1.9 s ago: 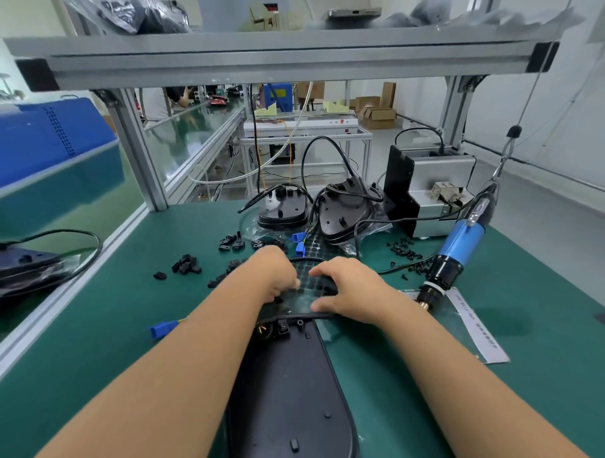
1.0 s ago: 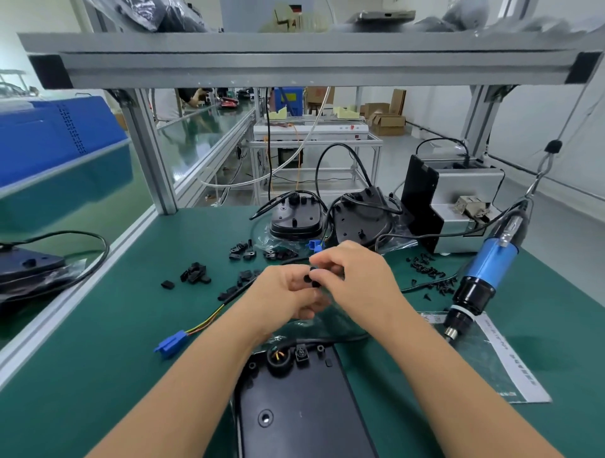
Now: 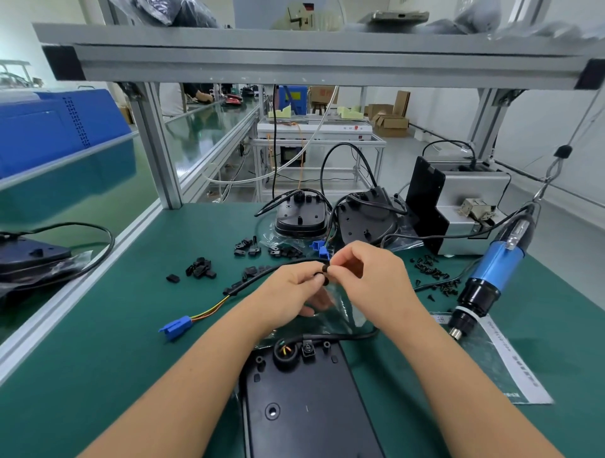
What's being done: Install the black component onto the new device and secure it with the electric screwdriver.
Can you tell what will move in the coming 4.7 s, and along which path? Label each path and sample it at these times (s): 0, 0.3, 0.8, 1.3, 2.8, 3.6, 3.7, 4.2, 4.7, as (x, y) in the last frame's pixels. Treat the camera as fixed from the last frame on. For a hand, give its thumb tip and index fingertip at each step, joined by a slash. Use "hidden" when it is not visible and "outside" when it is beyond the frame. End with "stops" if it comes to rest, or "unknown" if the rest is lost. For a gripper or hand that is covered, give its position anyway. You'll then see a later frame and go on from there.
black oval device with cable and blue plug: (308, 412) (308, 412) (308, 412) (308, 412) (308, 412) (308, 412) (324, 433) (306, 444) (303, 455)
clear sheet of round black stickers: (340, 304) (344, 303) (336, 302) (331, 291) (333, 297) stops
small round black sticker: (325, 270) (327, 270) (328, 262) (331, 260) (267, 412) stops
left hand: (321, 276)/(341, 280) (322, 273)/(340, 281) (324, 267)/(330, 285) (328, 264)/(339, 282) (272, 319)/(283, 316) (227, 287)/(229, 285) (222, 290)/(222, 293) (199, 267)/(207, 261) (262, 344)/(283, 318)
right hand: (330, 266)/(331, 267) (330, 265)/(327, 270) (334, 258)/(332, 260) (339, 260)/(342, 264) (264, 406)/(277, 415) (356, 297)/(361, 314) (367, 298)/(380, 314) (377, 268)/(374, 260) outside

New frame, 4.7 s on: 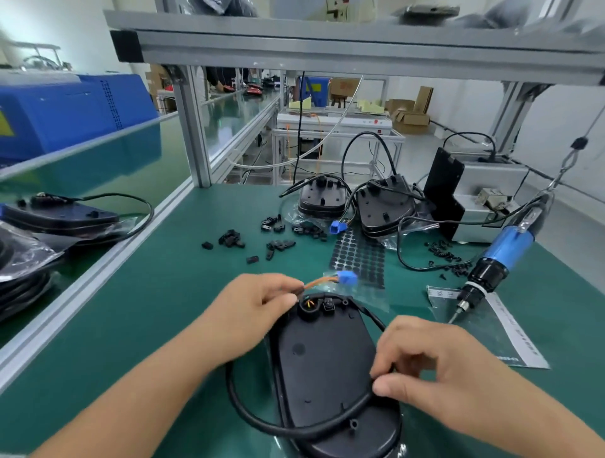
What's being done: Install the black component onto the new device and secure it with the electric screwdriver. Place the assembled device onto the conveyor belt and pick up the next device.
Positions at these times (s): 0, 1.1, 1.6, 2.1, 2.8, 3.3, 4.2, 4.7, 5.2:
black oval device with cable and blue plug: (331, 370) (99, 259) (57, 170) (75, 193) (51, 192) stops
black oval device with cable and blue plug: (323, 197) (323, 197) (323, 197) (323, 197) (323, 197) (325, 198) (280, 208) (326, 306) (337, 332)
left hand: (292, 296)/(310, 276) (54, 240)/(49, 209) (12, 146)/outside (38, 179)/outside (313, 177)/(284, 184) (327, 190)/(301, 197) (261, 195)/(282, 201) (300, 280)/(305, 279) (268, 286)/(286, 281)
right hand: (368, 384)/(375, 381) (212, 253)/(213, 244) (206, 254)/(201, 266) (211, 252)/(206, 263) (350, 241)/(346, 248) (347, 240)/(342, 245) (354, 226)/(345, 224) (335, 249)/(337, 266) (357, 276)/(352, 265)

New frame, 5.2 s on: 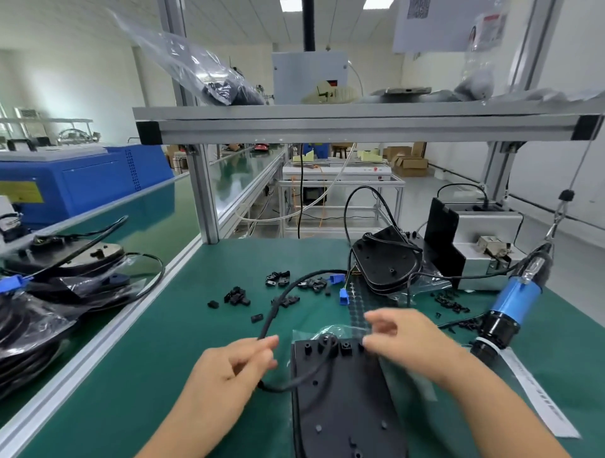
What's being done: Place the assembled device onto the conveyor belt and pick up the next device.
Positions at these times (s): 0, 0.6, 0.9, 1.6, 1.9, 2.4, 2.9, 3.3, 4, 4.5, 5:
black oval device with cable and blue plug: (388, 262) (396, 277) (389, 278) (383, 266) (376, 273) (382, 275) stops
small black plastic cable clamp: (257, 318) (257, 318) (257, 318) (257, 318) (257, 318) (257, 318) (257, 318) (282, 321) (336, 328) (341, 335) (345, 336)
left hand: (270, 352)/(287, 346) (273, 336)/(286, 304) (291, 300)/(280, 255) (276, 232)/(288, 237) (252, 225)/(262, 223) (245, 352)/(270, 317) (165, 367)/(228, 342) (262, 313)/(258, 317) (331, 324)/(346, 321) (336, 323)/(336, 328) (344, 325)/(338, 337)
right hand: (361, 337)/(355, 323) (328, 241)/(321, 254) (292, 254)/(301, 277) (363, 280)/(372, 249) (358, 262)/(355, 257) (293, 409)/(289, 393) (313, 363)/(305, 365) (326, 369)/(343, 357) (350, 336)/(349, 339) (349, 333)/(356, 337) (352, 332)/(357, 337)

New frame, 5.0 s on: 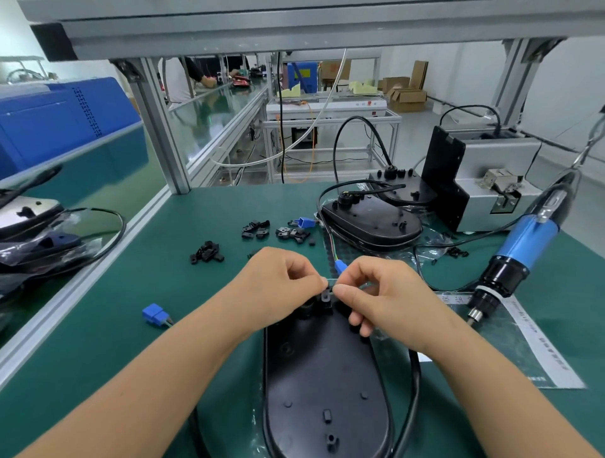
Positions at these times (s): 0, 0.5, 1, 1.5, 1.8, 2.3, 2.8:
blue and black electric screwdriver: (525, 244) (525, 244) (525, 244) (525, 244) (525, 244) (513, 237) (523, 200)
left hand: (326, 281)/(319, 295) (326, 282)/(324, 292) (333, 291)/(327, 299) (427, 251)/(426, 257) (430, 249)/(435, 254) (424, 246)/(440, 252) (366, 231)/(374, 225)
right hand: (335, 288)/(341, 294) (334, 287)/(340, 293) (339, 283)/(356, 295) (545, 228)/(531, 239) (555, 243)/(561, 252) (521, 236)/(518, 249) (514, 192)/(490, 190)

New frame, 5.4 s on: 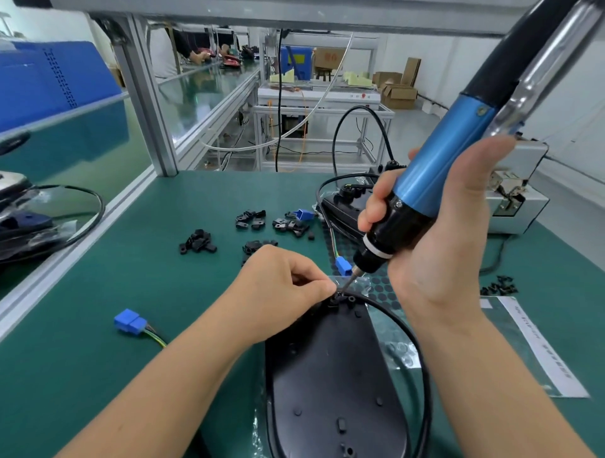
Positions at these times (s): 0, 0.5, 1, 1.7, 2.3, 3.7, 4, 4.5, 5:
clear sheet of round black stickers: (380, 297) (380, 297) (380, 297) (380, 297) (380, 297) (383, 287) (382, 288) (382, 288) (369, 283)
blue and black electric screwdriver: (442, 159) (420, 160) (398, 160) (381, 161) (483, 158) (535, 241) stops
small black screw: (339, 292) (337, 295) (334, 298) (333, 300) (325, 316) hidden hidden hidden hidden
small round black sticker: hidden hidden hidden hidden hidden hidden hidden (406, 271) (393, 285)
left hand: (333, 283)/(333, 292) (335, 281)/(333, 288) (335, 280)/(333, 287) (331, 281)/(329, 289) (329, 296)/(325, 308) (399, 288)/(383, 289) (397, 285)/(384, 286) (399, 281)/(384, 280) (367, 267)/(353, 226)

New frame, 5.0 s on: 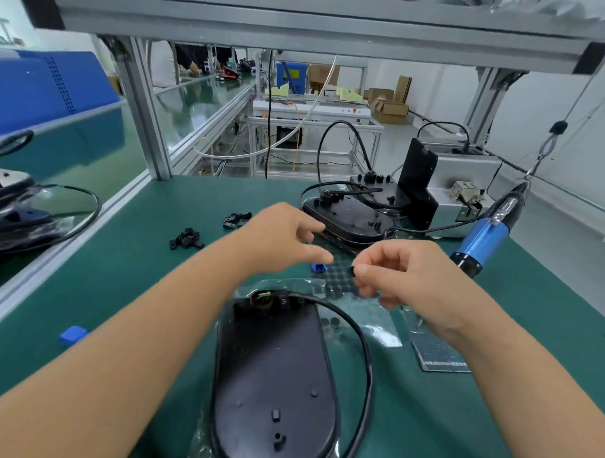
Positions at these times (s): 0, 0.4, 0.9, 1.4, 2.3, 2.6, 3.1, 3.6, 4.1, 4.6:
small round black sticker: (353, 271) (245, 345) (242, 346) (240, 346) (241, 348) (243, 344) (241, 346) (243, 346) (245, 347) (244, 338)
left hand: (335, 259)/(327, 225) (245, 268)/(252, 260) (251, 276)/(259, 275) (250, 276)/(258, 279) (250, 274)/(257, 284) (249, 274)/(256, 284) (249, 272)/(253, 286) (249, 273)/(243, 293) (159, 388)/(71, 421) (246, 280)/(265, 268)
right hand: (353, 270)/(353, 276) (247, 332)/(248, 349) (243, 335)/(244, 348) (241, 336)/(242, 351) (240, 341)/(242, 344) (243, 335)/(244, 348) (240, 338)/(243, 348) (239, 330)/(269, 324) (304, 291)/(314, 304) (296, 275)/(267, 231)

